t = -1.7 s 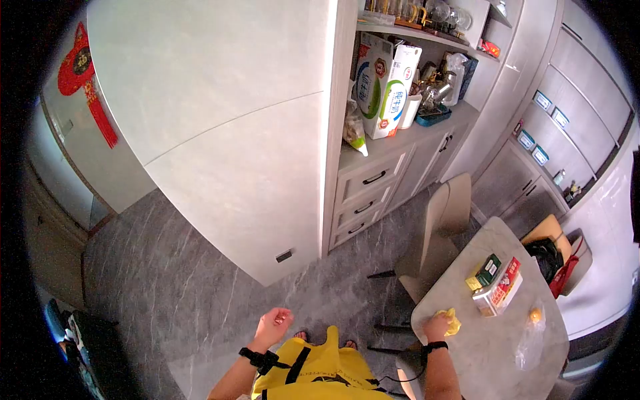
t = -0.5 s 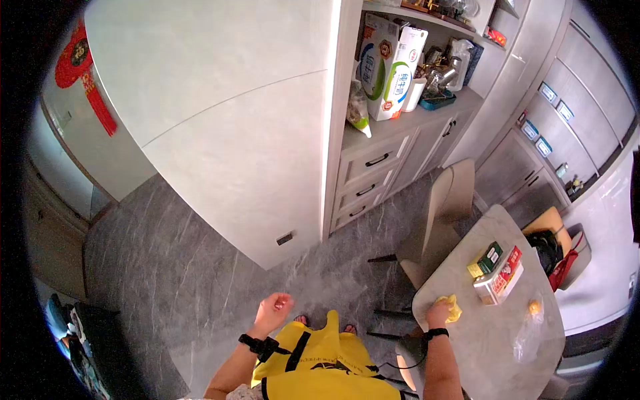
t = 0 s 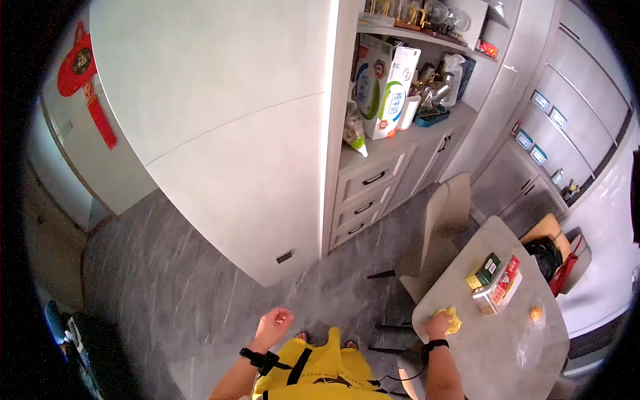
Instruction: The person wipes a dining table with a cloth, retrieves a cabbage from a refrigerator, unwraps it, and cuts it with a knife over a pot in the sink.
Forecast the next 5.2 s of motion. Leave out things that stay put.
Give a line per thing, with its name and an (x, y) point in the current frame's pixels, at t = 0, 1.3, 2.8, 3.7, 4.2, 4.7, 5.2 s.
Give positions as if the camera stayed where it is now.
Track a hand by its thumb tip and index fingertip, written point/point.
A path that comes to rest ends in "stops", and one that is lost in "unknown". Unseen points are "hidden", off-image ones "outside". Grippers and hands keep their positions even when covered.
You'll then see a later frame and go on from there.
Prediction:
yellow cloth: (451, 320) (436, 307) (455, 331) (439, 307) (476, 353) (390, 328) outside
left hand: (292, 318)/(289, 314) (317, 319)/(314, 315) (322, 311)/(318, 308) (308, 311)/(304, 308) (316, 314)/(313, 312) (331, 319)/(330, 313) outside
right hand: (432, 319)/(442, 312) (423, 312)/(428, 305) (448, 328)/(451, 326) (432, 310)/(434, 303) (461, 346)/(465, 348) (399, 331)/(398, 333) outside

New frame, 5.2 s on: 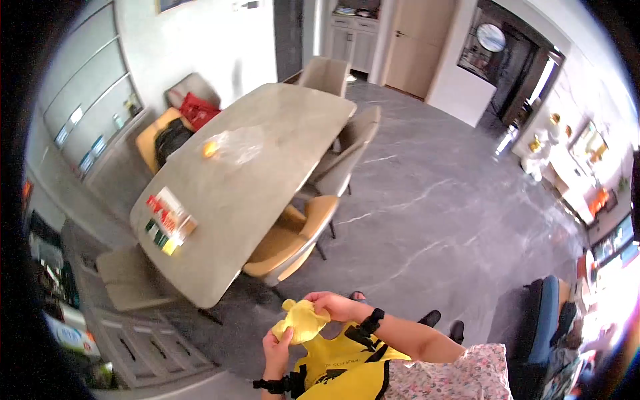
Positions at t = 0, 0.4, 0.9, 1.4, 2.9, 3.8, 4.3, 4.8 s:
yellow cloth: (301, 321) (407, 243) (453, 197) (447, 138) (420, 60) (430, 63) (428, 58) (419, 55)
beige wooden door with black handle: (418, 45) (418, 45) (418, 45) (418, 45) (418, 45) (418, 45) (431, 38) (426, 28)
left hand: (291, 329)/(290, 324) (405, 230)/(409, 237) (461, 180)/(458, 191) (443, 130)/(442, 131) (417, 55)/(416, 58) (404, 36)/(403, 38) (394, 45)/(393, 44) (405, 35)/(404, 36)
right hand: (317, 311)/(300, 306) (420, 250)/(411, 244) (457, 206)/(448, 206) (457, 146)/(454, 147) (426, 61)/(423, 63) (432, 63)/(431, 64) (429, 57)/(428, 58) (421, 53)/(420, 55)

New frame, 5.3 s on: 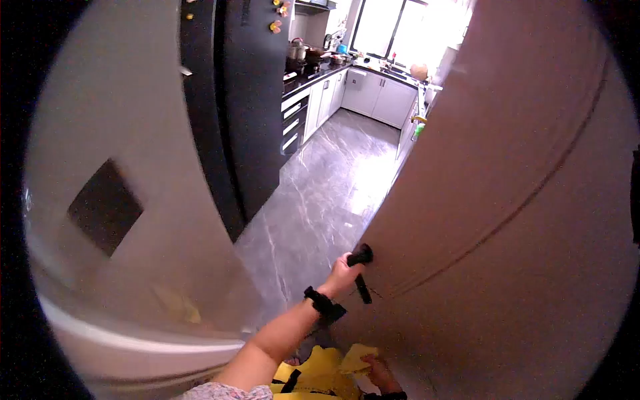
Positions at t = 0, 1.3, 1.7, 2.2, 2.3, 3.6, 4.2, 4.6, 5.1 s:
yellow cloth: (358, 360) (372, 225) (386, 183) (344, 102) (334, 97) (327, 71) (337, 66) stops
left hand: (362, 266)/(359, 263) (348, 154)/(346, 162) (351, 133)/(350, 137) (342, 101)/(341, 102) (331, 96)/(330, 97) (329, 73)/(327, 72) (341, 67)/(338, 66) (343, 67)/(338, 63) (338, 66)/(334, 64)
right hand: (365, 356)/(360, 353) (372, 221)/(369, 226) (389, 177)/(385, 179) (346, 99)/(345, 100) (340, 95)/(339, 97) (364, 90)/(363, 92) (359, 77)/(359, 79) (357, 72)/(356, 74) (359, 65)/(358, 67)

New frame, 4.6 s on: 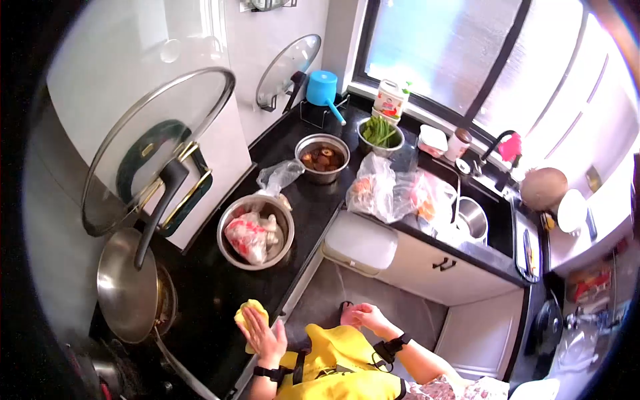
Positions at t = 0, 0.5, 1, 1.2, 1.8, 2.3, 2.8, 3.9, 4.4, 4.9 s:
yellow cloth: (251, 318) (238, 285) (252, 290) (252, 291) (252, 291) (254, 294) (254, 293) (253, 292) (252, 293) (244, 287)
left hand: (279, 324)/(251, 307) (263, 288)/(244, 272) (276, 292)/(254, 274) (276, 293)/(252, 274) (277, 291)/(254, 279) (278, 289)/(255, 279) (278, 288)/(255, 277) (276, 290)/(253, 279) (276, 289)/(253, 279) (267, 287)/(245, 277)
right hand: (352, 312)/(350, 311) (375, 254)/(369, 255) (357, 141)/(351, 140) (326, 155)/(325, 151) (316, 157)/(317, 156) (321, 176)/(306, 174) (312, 156)/(314, 158) (325, 178)/(317, 175) (322, 175)/(316, 172) (337, 166)/(324, 156)

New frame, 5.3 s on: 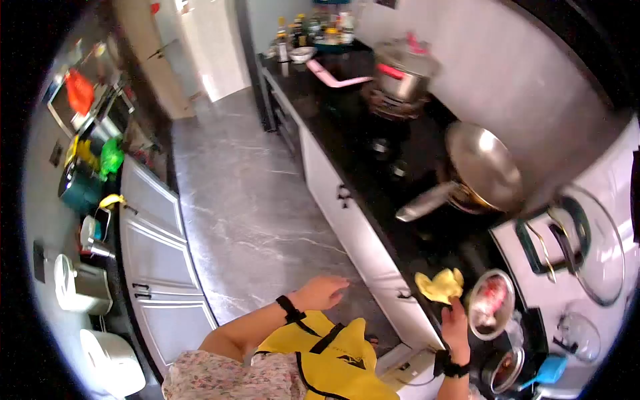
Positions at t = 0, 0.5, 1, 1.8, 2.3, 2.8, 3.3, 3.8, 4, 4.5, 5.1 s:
yellow cloth: (440, 285) (461, 294) (380, 183) (305, 83) (305, 83) (305, 83) hidden hidden hidden hidden hidden
black refrigerator door: (250, 65) (250, 65) (250, 65) (250, 65) (290, 10) (270, 11) (237, 53) (208, 78) (207, 77) (226, 70) (226, 70)
clear crisper drawer: hidden hidden hidden hidden hidden hidden (276, 88) (276, 88) (276, 88) (274, 86) (262, 82)
left hand: (339, 296)/(346, 285) (206, 233)/(207, 229) (186, 181)/(186, 182) (180, 82)/(181, 83) (182, 58)/(183, 60) (189, 49)/(191, 50) (214, 48)/(216, 49) (252, 52)/(253, 56) (263, 57)/(262, 62) (270, 59)/(274, 69) (253, 64)/(258, 70)
right hand: (448, 311)/(456, 298) (439, 292)/(453, 287) (366, 170)/(370, 175) (232, 76)/(234, 75) (236, 39)/(241, 36) (213, 43)/(220, 43) (199, 77)/(202, 80) (185, 100)/(185, 103) (180, 106)/(180, 109) (206, 93)/(207, 93) (238, 67)/(240, 68)

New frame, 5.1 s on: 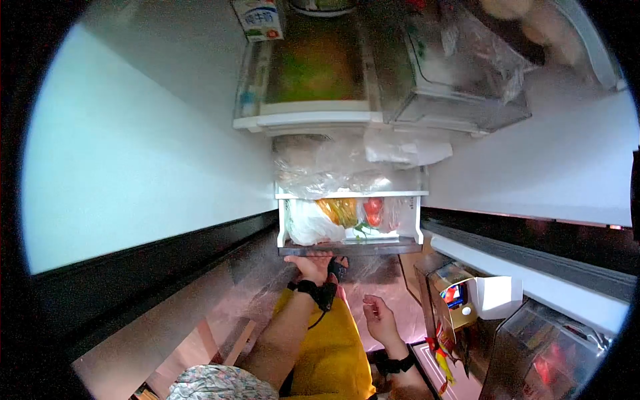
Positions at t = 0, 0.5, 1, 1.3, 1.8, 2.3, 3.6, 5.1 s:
clear crisper drawer: (350, 228) (347, 229) (346, 202) (346, 200) (346, 200) hidden hidden hidden
clear plastic bag of food: (325, 167) (325, 167) (325, 167) (325, 167) (325, 172) (310, 199) (336, 56) (321, 59)
left hand: (282, 255)/(318, 241) (287, 243)/(306, 249) (307, 213)/(312, 204) (300, 208)/(309, 200) (289, 212)/(296, 209) (270, 213)/(298, 198) (311, 49)/(278, 46) (294, 207)/(292, 204)
right hand: (364, 307)/(366, 299) (361, 262)/(368, 256) (358, 220)/(371, 201) (352, 212)/(356, 203) (320, 198)/(328, 173) (332, 242)/(327, 229) (360, 276)/(359, 256) (309, 206)/(320, 192)

